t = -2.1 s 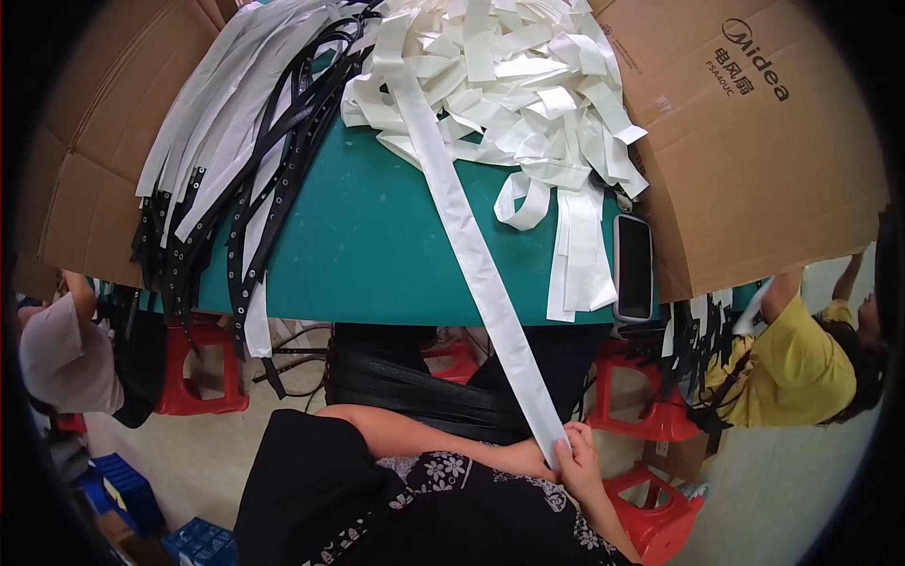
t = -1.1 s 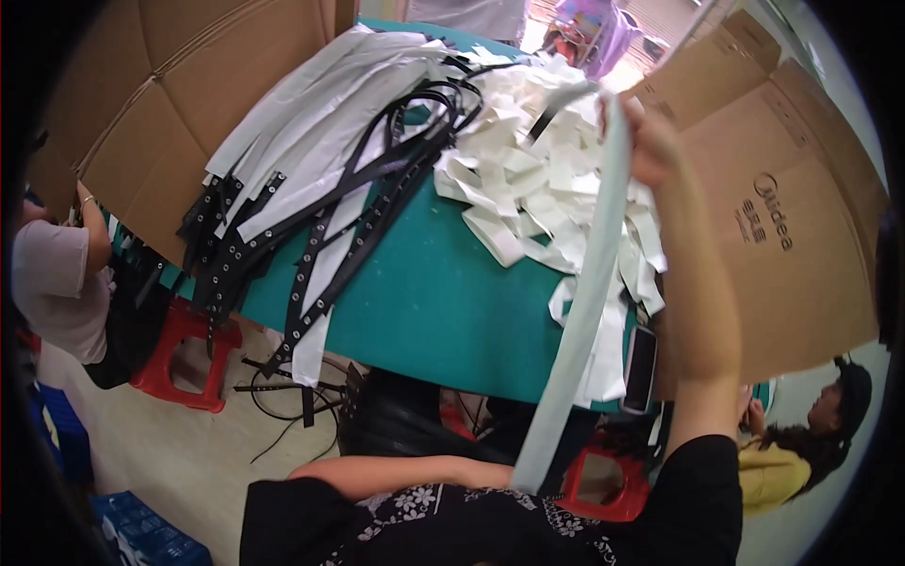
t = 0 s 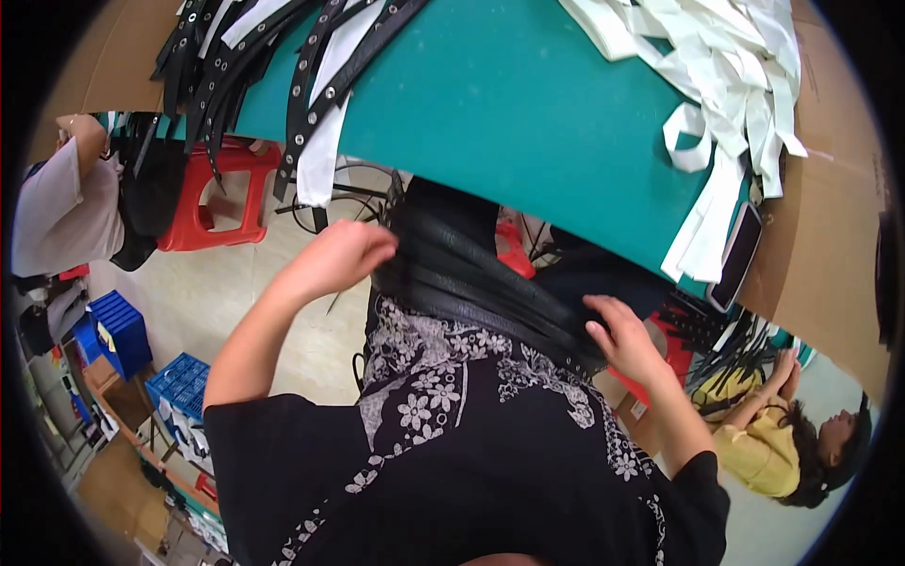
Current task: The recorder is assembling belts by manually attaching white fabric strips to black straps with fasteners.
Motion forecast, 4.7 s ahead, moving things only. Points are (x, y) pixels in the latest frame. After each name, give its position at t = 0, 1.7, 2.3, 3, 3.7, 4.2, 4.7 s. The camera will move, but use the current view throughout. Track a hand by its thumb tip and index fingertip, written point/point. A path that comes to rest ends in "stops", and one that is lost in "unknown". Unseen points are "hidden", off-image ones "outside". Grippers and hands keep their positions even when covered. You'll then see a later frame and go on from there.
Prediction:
black strap with eyelets: hidden (757, 245) (696, 179) (694, 171) (681, 166) (691, 159) (702, 159)
heap of white fabric sleeves: (714, 57) (714, 57) (714, 57) outside outside outside hidden
left hand: (387, 258)/(393, 245) (729, 252)/(718, 238) outside unknown
right hand: (590, 326)/(589, 302) (791, 220)/(789, 167) (695, 181)/(677, 176) (693, 181)/(676, 177) (687, 180)/(676, 171) (689, 172)/(674, 167) (698, 169)/(683, 164)

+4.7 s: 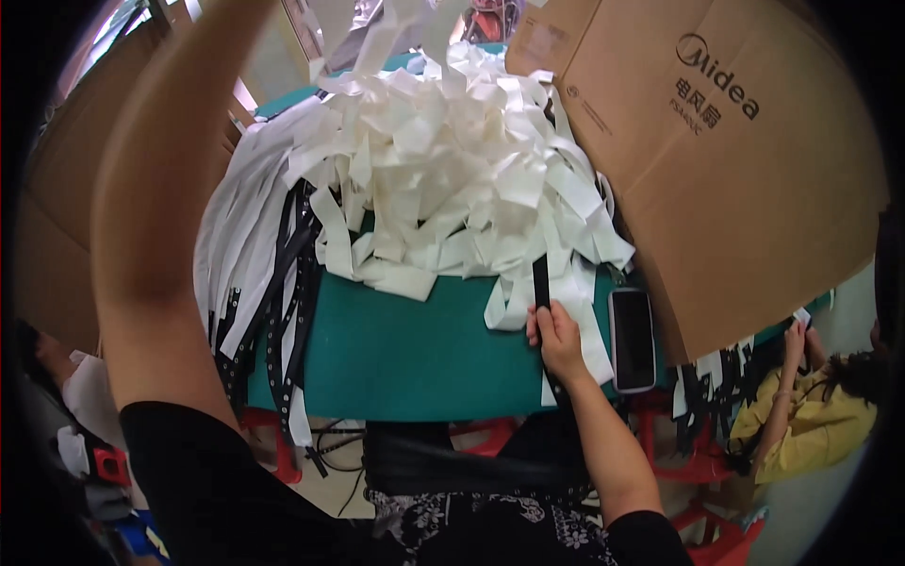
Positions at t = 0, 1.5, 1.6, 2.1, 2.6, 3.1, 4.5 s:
black strap with eyelets: (543, 300) (498, 391) (470, 414) (505, 386) (471, 412) (493, 380) (497, 436)
white fabric sleeve: hidden (337, 330) (354, 329) (348, 333) (407, 328) (406, 328) (402, 340)
right hand: (542, 312)/(532, 316) (500, 401)/(491, 399) (466, 425)/(463, 419) (481, 392)/(487, 382) (448, 421)/(454, 426) (464, 394)/(468, 398) (504, 441)/(511, 458)

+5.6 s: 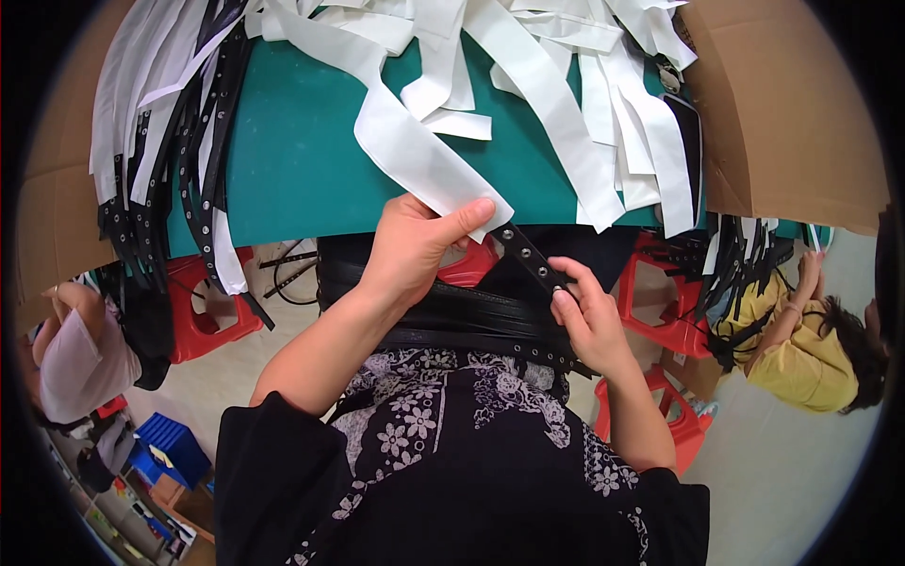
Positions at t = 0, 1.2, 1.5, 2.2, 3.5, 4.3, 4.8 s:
black strap with eyelets: (532, 259) (537, 251) (537, 243) (581, 331) (586, 345) (593, 352) (542, 319)
white fabric sleeve: (389, 127) (400, 115) (390, 104) (427, 109) (377, 142) (408, 138) (383, 143)
left hand: (486, 202)/(481, 198) (517, 205)/(516, 212) (479, 197)/(485, 227) (562, 320)/(562, 323) (554, 335)/(556, 321) (317, 63)/(305, 68) (502, 270)/(504, 284)
right hand: (557, 296)/(554, 261) (558, 263)/(548, 280) (559, 266)/(548, 279) (597, 305)/(583, 285) (595, 311)/(593, 314) (587, 313)/(585, 317) (558, 327)/(560, 306)

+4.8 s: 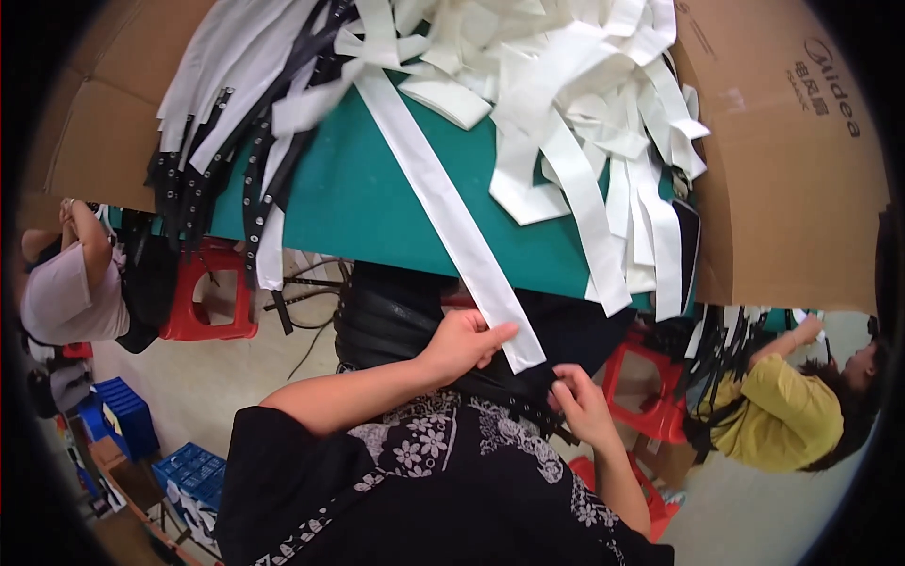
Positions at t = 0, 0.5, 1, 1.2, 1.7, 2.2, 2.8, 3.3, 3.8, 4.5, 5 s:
black strap with eyelets: (537, 379) (551, 378) hidden hidden hidden (548, 371) (558, 393) hidden hidden hidden (564, 404)
white fabric sleeve: (436, 198) (431, 187) (471, 220) (455, 204) (445, 195) (446, 199) (439, 204) (468, 216) (432, 194) (433, 201) (436, 193)
left hand: (514, 328)/(512, 341) (530, 333)/(530, 333) (442, 231)/(451, 199) (360, 89)/(361, 61) (480, 345)/(474, 349) (530, 347)/(530, 344) (550, 377)/(551, 369) (427, 167)/(434, 137) (323, 43)/(325, 47) (541, 393)/(537, 396) (548, 395)/(555, 387)
right hand: (551, 387)/(555, 370) (550, 376)/(554, 354) (586, 387)/(584, 399) (586, 394)/(583, 400) (558, 377)/(548, 378) (554, 386)/(551, 375) (561, 389)/(558, 371) (579, 384)/(578, 398) (576, 379)/(578, 394) (558, 370)/(561, 351) (571, 411)/(569, 404)

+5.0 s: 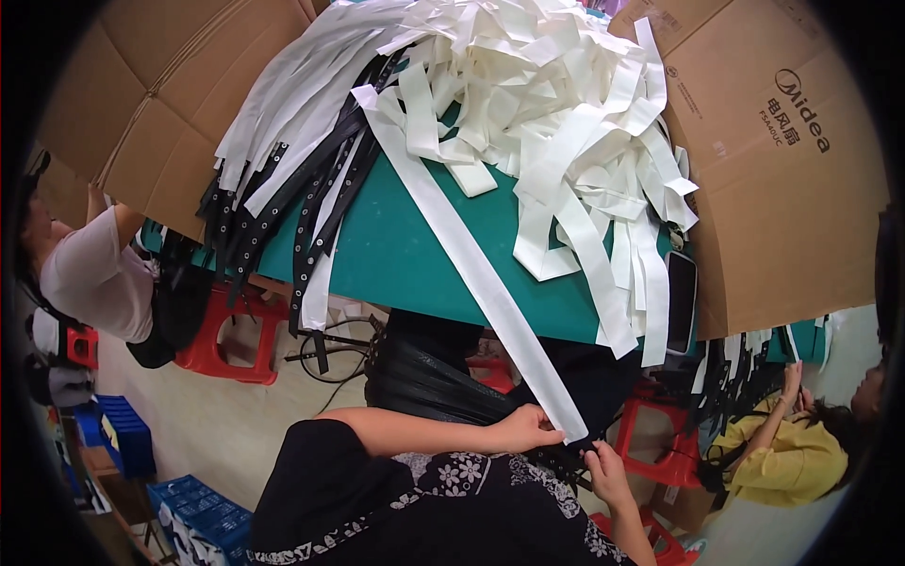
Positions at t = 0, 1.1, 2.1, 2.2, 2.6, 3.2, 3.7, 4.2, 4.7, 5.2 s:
white fabric sleeve: (467, 258) (468, 254) (456, 254) (449, 256) (364, 181) (282, 45) hidden hidden hidden hidden
white fabric sleeve: (585, 241) (585, 241) (585, 241) (585, 241) (585, 241) (585, 241) (585, 241) (580, 246) (589, 244) (544, 282)
left hand: (565, 436)/(572, 430) (576, 439)/(582, 432) (559, 413)/(570, 409) (555, 409)/(569, 409) (434, 395)/(446, 395) (228, 87)/(220, 88) (501, 264)/(493, 251) (552, 346)/(545, 345) (490, 390)/(493, 375) (519, 355)/(529, 361)
right hand: (587, 454)/(585, 449) (592, 454)/(602, 423) (583, 416)/(570, 399) (587, 389)/(568, 389) (329, 21)/(319, 35) (406, 15)/(418, 17) (612, 269)/(607, 264) (601, 307)/(624, 292) (606, 310)/(626, 293) (534, 311)/(545, 316)

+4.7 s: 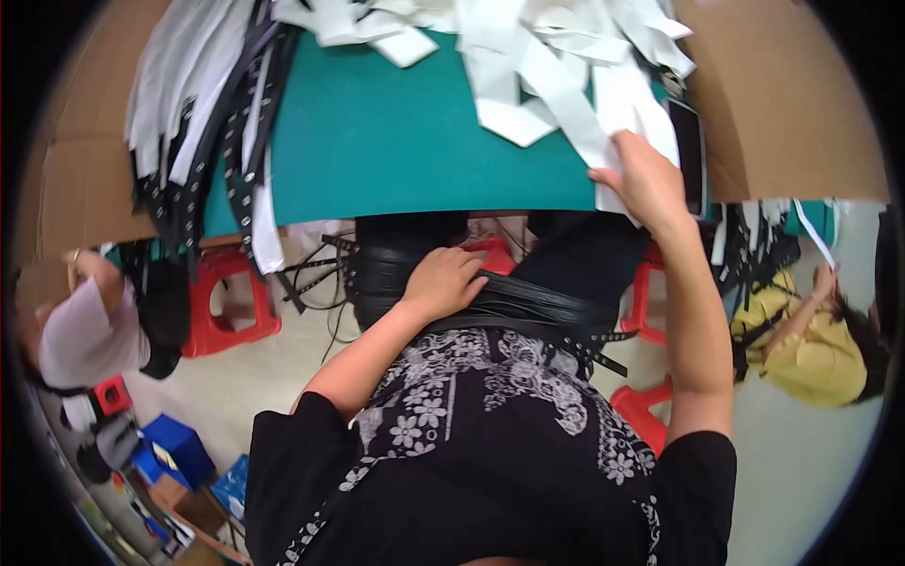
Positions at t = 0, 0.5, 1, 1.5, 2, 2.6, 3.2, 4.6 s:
white fabric sleeve: (563, 96) (514, 146) (353, 104) (398, 116) (567, 126) (520, 113) (547, 135) (525, 132)
black strap with eyelets: hidden hidden hidden (484, 224) (534, 133) (526, 238) (584, 195) (514, 218)
left hand: (483, 281)/(483, 263) (500, 241)/(515, 245) (392, 145)/(401, 148) (366, 232)/(393, 228) (562, 240)/(565, 236) (465, 95)/(468, 88) (535, 169)/(539, 162) (501, 146)/(510, 162)
right hand: (599, 170)/(620, 149) (507, 183)/(523, 187) (440, 269)/(449, 255) (495, 254)/(495, 241) (590, 199)/(547, 197) (533, 249)/(525, 262) (553, 190)/(549, 203) (525, 228)/(516, 261)

